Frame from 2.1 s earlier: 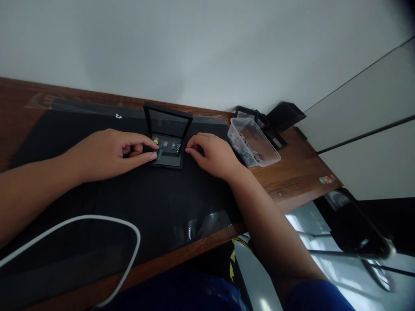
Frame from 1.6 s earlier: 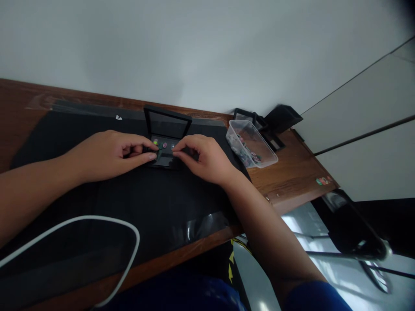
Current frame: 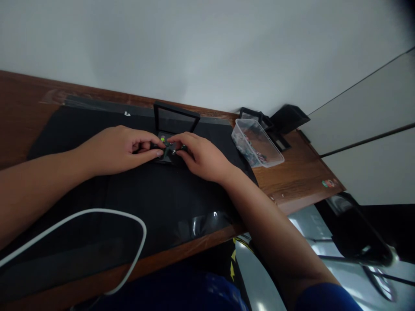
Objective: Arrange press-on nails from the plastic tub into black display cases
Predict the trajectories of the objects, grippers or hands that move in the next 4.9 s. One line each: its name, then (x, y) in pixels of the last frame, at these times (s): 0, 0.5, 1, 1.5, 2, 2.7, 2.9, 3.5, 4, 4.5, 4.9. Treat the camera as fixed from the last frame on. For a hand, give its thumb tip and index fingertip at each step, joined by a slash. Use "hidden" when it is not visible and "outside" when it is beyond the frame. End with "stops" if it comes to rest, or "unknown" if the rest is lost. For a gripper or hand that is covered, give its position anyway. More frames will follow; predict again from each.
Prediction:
gray press-on nail: hidden hidden hidden hidden hidden (250, 136) (253, 128) (187, 145) (184, 151) (184, 164) (183, 163)
right hand: (182, 150)/(166, 144) (183, 151)/(164, 146) (177, 154)/(163, 146) (266, 125)/(260, 112) (243, 150)/(245, 152) (252, 137)/(251, 140) (255, 128)/(255, 131) (183, 147)/(191, 137) (175, 147)/(184, 131) (188, 155)/(188, 143) (183, 169)/(182, 163)

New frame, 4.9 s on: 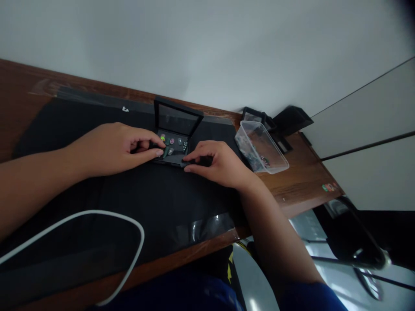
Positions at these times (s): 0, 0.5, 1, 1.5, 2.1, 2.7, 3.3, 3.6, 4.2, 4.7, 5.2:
gray press-on nail: (184, 164) (180, 164) (176, 162) (183, 159) (180, 160) (178, 156) stops
right hand: (184, 170)/(183, 164) (179, 167)/(182, 165) (174, 164)/(179, 164) (191, 153)/(185, 146) (185, 159)/(186, 151) (179, 159)/(176, 151) (189, 147)/(185, 134) (267, 122)/(259, 114) (249, 150)/(250, 153) (248, 154)/(248, 154) (247, 154)/(246, 152)

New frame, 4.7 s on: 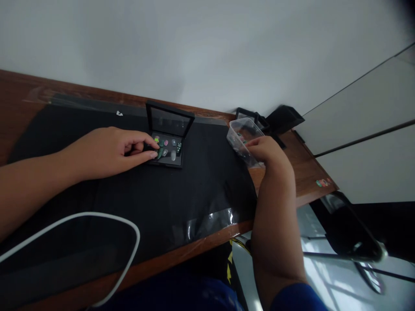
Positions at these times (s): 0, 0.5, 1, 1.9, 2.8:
translucent decorated press-on nail: hidden hidden (247, 136) (211, 134) (180, 158)
right hand: (242, 153)/(242, 153) (242, 153)/(241, 151) (246, 139)/(245, 137) (209, 137)/(213, 122) (180, 161)/(178, 158)

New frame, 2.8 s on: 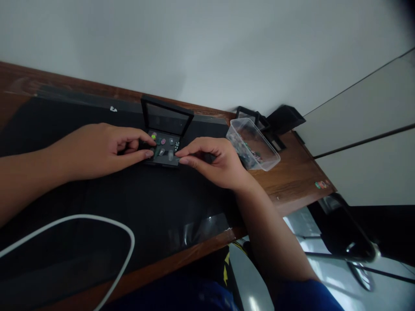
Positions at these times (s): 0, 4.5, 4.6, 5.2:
translucent decorated press-on nail: (177, 158) (225, 153) (217, 154) (191, 164)
right hand: (177, 161)/(175, 158) (220, 152)/(216, 164) (213, 153)/(210, 167) (171, 178)/(172, 187)

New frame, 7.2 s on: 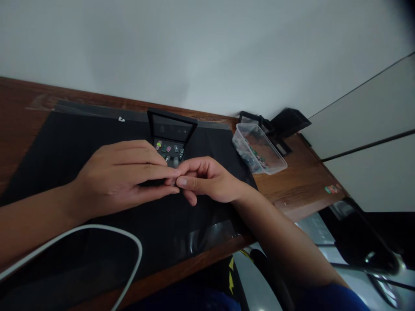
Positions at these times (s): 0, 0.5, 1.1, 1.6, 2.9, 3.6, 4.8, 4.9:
translucent decorated press-on nail: (176, 181) (172, 176) (171, 176) (173, 177) (172, 182) (180, 163) stops
left hand: (176, 181)/(186, 176) (175, 178)/(175, 176) (173, 174)/(177, 171) (171, 175)/(188, 172) (169, 184)/(196, 171) (156, 152)/(159, 140) (154, 159)/(160, 157) (154, 154)/(159, 154)
right hand: (173, 184)/(170, 190) (168, 184)/(175, 167) (167, 187)/(168, 182) (173, 187)/(172, 181) (167, 198)/(164, 180) (179, 167)/(178, 158) (178, 165)/(180, 162) (179, 165)/(180, 162)

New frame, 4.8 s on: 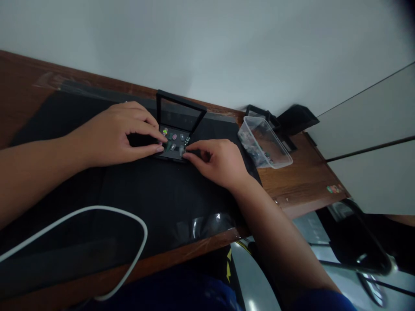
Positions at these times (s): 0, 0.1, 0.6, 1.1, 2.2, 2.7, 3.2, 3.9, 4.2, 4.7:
left hand: (161, 146)/(166, 144) (160, 141)/(165, 141) (160, 135)/(159, 136) (161, 141)/(163, 143) (163, 146)/(165, 143) (164, 148)/(168, 144) stops
right hand: (184, 154)/(185, 152) (184, 154)/(186, 151) (186, 152)/(186, 152) (184, 154)/(187, 152) (171, 157)/(174, 151) (192, 145)/(189, 142) (183, 151)/(184, 145) (185, 151)/(192, 151) (184, 150)/(183, 150) (182, 150)/(181, 141)

